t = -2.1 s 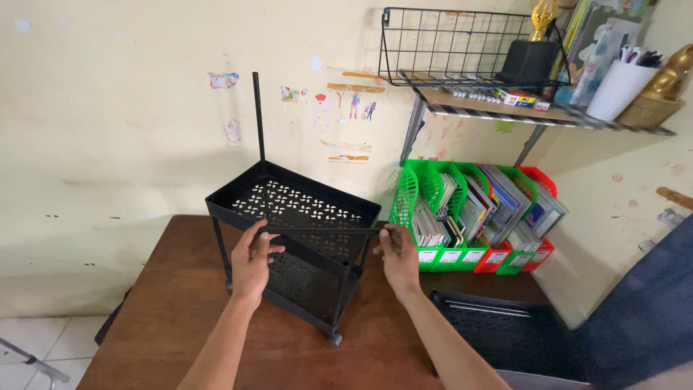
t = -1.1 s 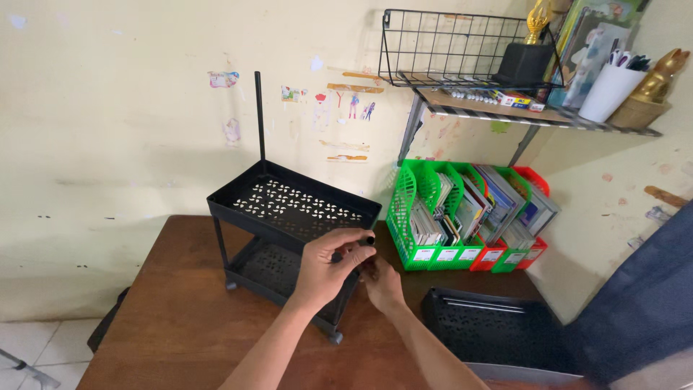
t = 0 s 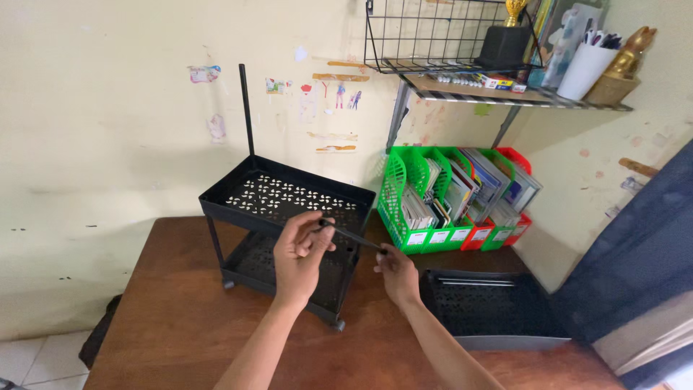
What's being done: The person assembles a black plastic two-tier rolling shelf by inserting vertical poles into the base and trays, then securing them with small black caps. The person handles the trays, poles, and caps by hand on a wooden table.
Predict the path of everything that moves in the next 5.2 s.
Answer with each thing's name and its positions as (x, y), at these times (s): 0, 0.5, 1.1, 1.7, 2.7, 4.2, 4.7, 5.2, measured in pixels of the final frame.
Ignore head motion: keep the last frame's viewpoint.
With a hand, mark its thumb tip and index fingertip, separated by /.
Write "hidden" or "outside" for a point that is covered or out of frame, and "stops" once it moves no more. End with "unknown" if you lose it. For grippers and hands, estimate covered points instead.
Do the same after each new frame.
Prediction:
black shelf pole: (355, 237) (374, 246) (452, 237) (492, 245) (540, 252) (499, 286) (484, 284) (486, 277)
left hand: (329, 233)/(324, 216) (316, 252)/(313, 243) (381, 244)/(379, 242) (419, 245)/(414, 241) (507, 275)/(496, 254) (449, 293)/(434, 285) (439, 300)/(422, 288) (444, 299)/(432, 278)
right hand: (380, 258)/(382, 245) (428, 248)/(432, 234) (490, 244)/(495, 226) (517, 256)/(518, 243) (505, 264)/(516, 246) (518, 298)/(519, 292) (502, 299)/(502, 290) (499, 298)/(500, 283)

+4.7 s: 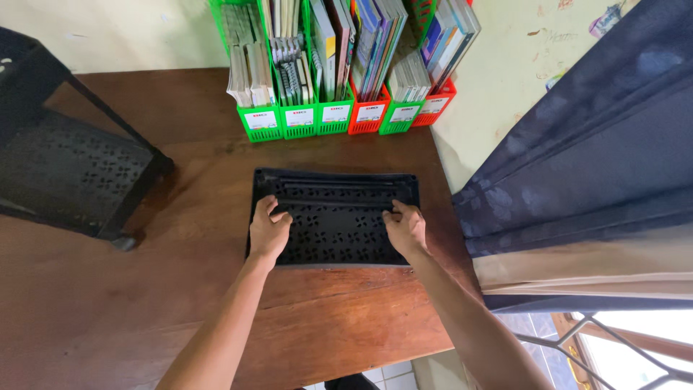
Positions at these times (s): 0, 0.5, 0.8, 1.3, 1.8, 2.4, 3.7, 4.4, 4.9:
black two-tier rolling shelf: (49, 141) (49, 141) (49, 141) (49, 141) (49, 141) (49, 141) (61, 109) (38, 109) (39, 112)
left hand: (286, 216)/(271, 197) (294, 213)/(281, 185) (296, 220)/(283, 191) (282, 216)/(278, 185) (228, 183)/(213, 132) (65, 117)/outside outside outside outside
right hand: (386, 212)/(394, 200) (384, 210)/(394, 189) (384, 213)/(395, 191) (354, 204)/(360, 179) (305, 168)/(309, 129) (133, 109)/(109, 35) outside outside outside

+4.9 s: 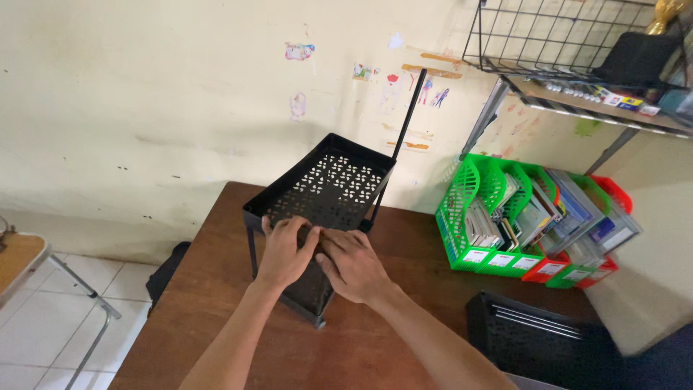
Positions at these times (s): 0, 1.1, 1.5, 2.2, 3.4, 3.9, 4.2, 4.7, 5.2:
black shelf pole: (409, 114) (454, 186) (434, 188) (388, 194) (373, 191) (375, 197) (386, 199) stops
black two-tier rolling shelf: (319, 217) (320, 236) (310, 230) (320, 213) (324, 209) (323, 215) stops
left hand: (315, 230)/(308, 228) (387, 249)/(377, 225) (370, 252)/(365, 239) (380, 249)/(374, 238) (367, 259)/(363, 239) (362, 257)/(354, 251) (380, 266)/(364, 251) (375, 262)/(367, 247) (377, 267)/(359, 254)
right hand: (318, 260)/(318, 237) (381, 260)/(378, 230) (425, 241)/(429, 233) (372, 209)/(373, 239) (356, 202)/(363, 233) (363, 209)/(361, 237) (362, 222)/(384, 238) (361, 218)/(380, 239) (391, 188)/(383, 214)

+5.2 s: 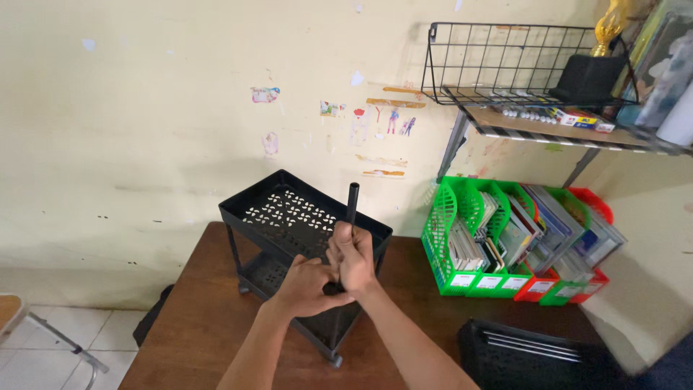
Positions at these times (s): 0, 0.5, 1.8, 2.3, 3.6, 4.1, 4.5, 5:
black shelf pole: (349, 231) (352, 228) (359, 225) (355, 219) (358, 221) (369, 218) (381, 229) (341, 244)
left hand: (349, 304)/(331, 291) (345, 289)/(339, 278) (356, 294)/(344, 284) (355, 293)/(342, 281) (360, 296)/(347, 285) (359, 291)/(350, 281) (336, 260)/(343, 262) (281, 240)/(280, 241)
right hand: (346, 225)/(344, 251) (344, 217)/(339, 237) (336, 226)/(357, 248) (339, 216)/(343, 244) (380, 175)/(367, 215) (393, 182)/(370, 208) (418, 200)/(412, 199) (406, 243)/(402, 235)

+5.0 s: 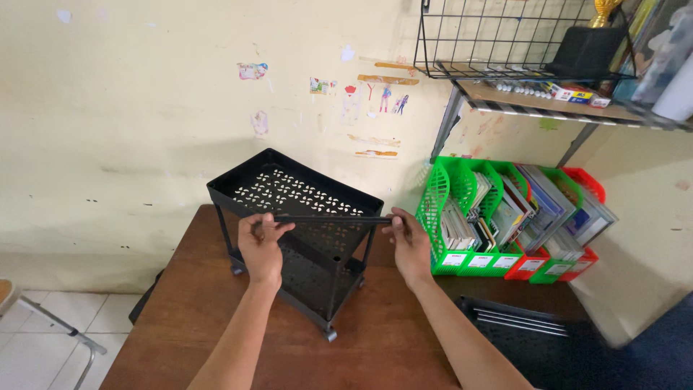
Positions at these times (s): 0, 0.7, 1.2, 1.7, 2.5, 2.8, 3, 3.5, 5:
black shelf pole: (331, 220) (331, 222) (366, 242) (328, 215) (340, 211) (341, 233) (338, 255) (337, 312) (322, 369)
left hand: (270, 215)/(269, 217) (287, 217)/(277, 202) (364, 243)/(364, 227) (291, 218)/(273, 204) (308, 230)/(304, 219) (295, 245)/(291, 228) (295, 259)/(284, 244) (280, 317)/(277, 298) (270, 364)/(269, 349)
right hand: (396, 219)/(392, 211) (391, 231)/(385, 257) (377, 245)/(371, 274) (400, 213)/(394, 211) (364, 200)/(370, 187) (397, 230)/(404, 219) (396, 263)/(402, 246) (386, 324)/(400, 301) (375, 385)/(375, 381)

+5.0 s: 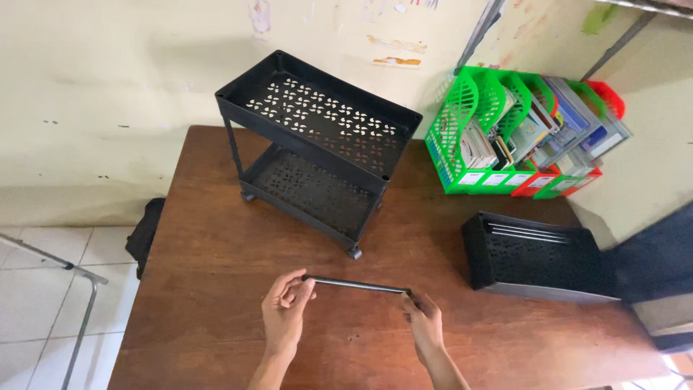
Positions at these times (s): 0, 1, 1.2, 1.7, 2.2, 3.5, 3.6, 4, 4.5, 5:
black shelf pole: (356, 285) (393, 275) (408, 271) (440, 259) (468, 254) (526, 250) (535, 253) (545, 249) (530, 245) (515, 249)
left hand: (311, 284)/(306, 271) (351, 284)/(352, 275) (364, 275)/(369, 271) (375, 268)/(374, 271) (435, 259)/(425, 249) (484, 240)/(473, 238) (482, 244)/(474, 245) (498, 253)/(473, 244) (500, 249)/(475, 237) (487, 256)/(465, 245)
right hand: (404, 295)/(401, 292) (434, 283)/(427, 269) (449, 282)/(437, 275) (500, 254)/(490, 248) (518, 256)/(508, 252) (582, 259)/(571, 261) (594, 256)/(583, 259) (605, 256)/(606, 250) (573, 255)/(575, 247) (556, 254)/(555, 249)

